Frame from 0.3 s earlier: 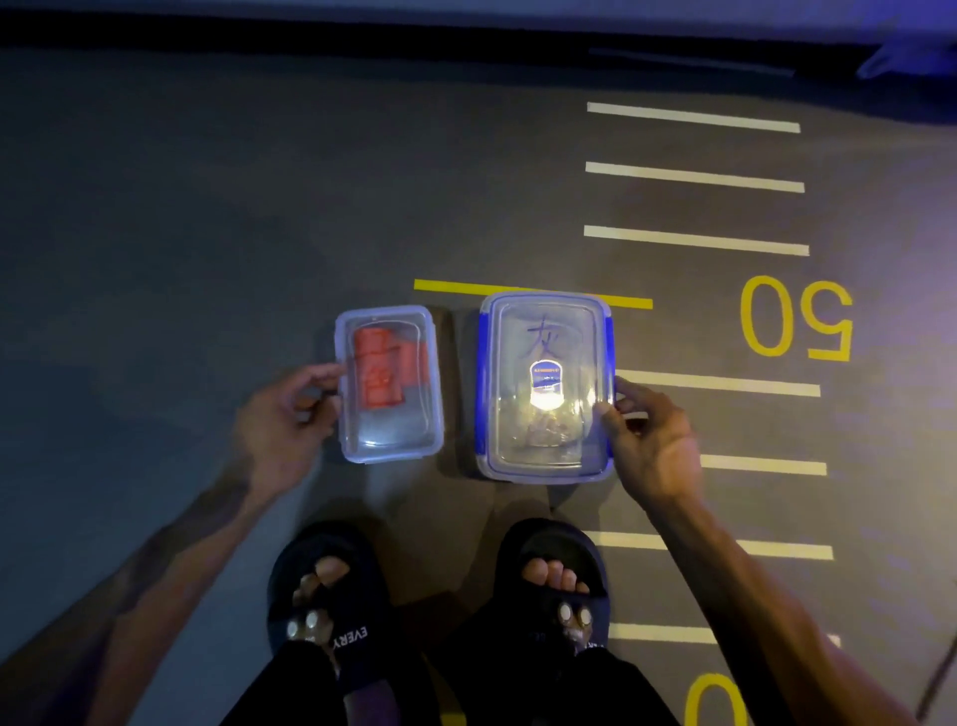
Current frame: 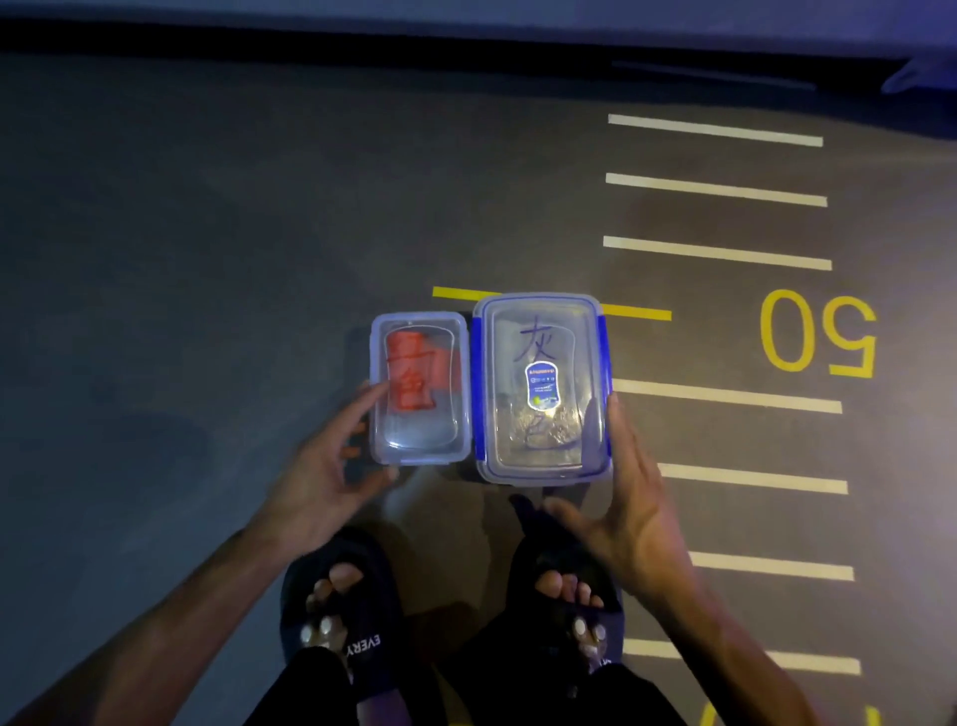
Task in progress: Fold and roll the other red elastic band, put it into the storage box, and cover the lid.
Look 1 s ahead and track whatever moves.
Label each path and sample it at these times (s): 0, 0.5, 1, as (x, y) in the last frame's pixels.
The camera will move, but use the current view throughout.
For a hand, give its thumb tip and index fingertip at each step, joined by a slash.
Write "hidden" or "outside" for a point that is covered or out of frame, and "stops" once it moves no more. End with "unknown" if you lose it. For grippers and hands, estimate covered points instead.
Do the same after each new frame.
small clear box holding red elastic bands: (420, 388) (485, 247) (498, 217)
large clear box with blue latches: (541, 389) (597, 257) (609, 220)
left hand: (395, 475)/(393, 395) (457, 320)/(453, 226) (473, 283)/(470, 198)
right hand: (548, 497)/(600, 405) (600, 345)/(642, 275) (624, 307)/(650, 237)

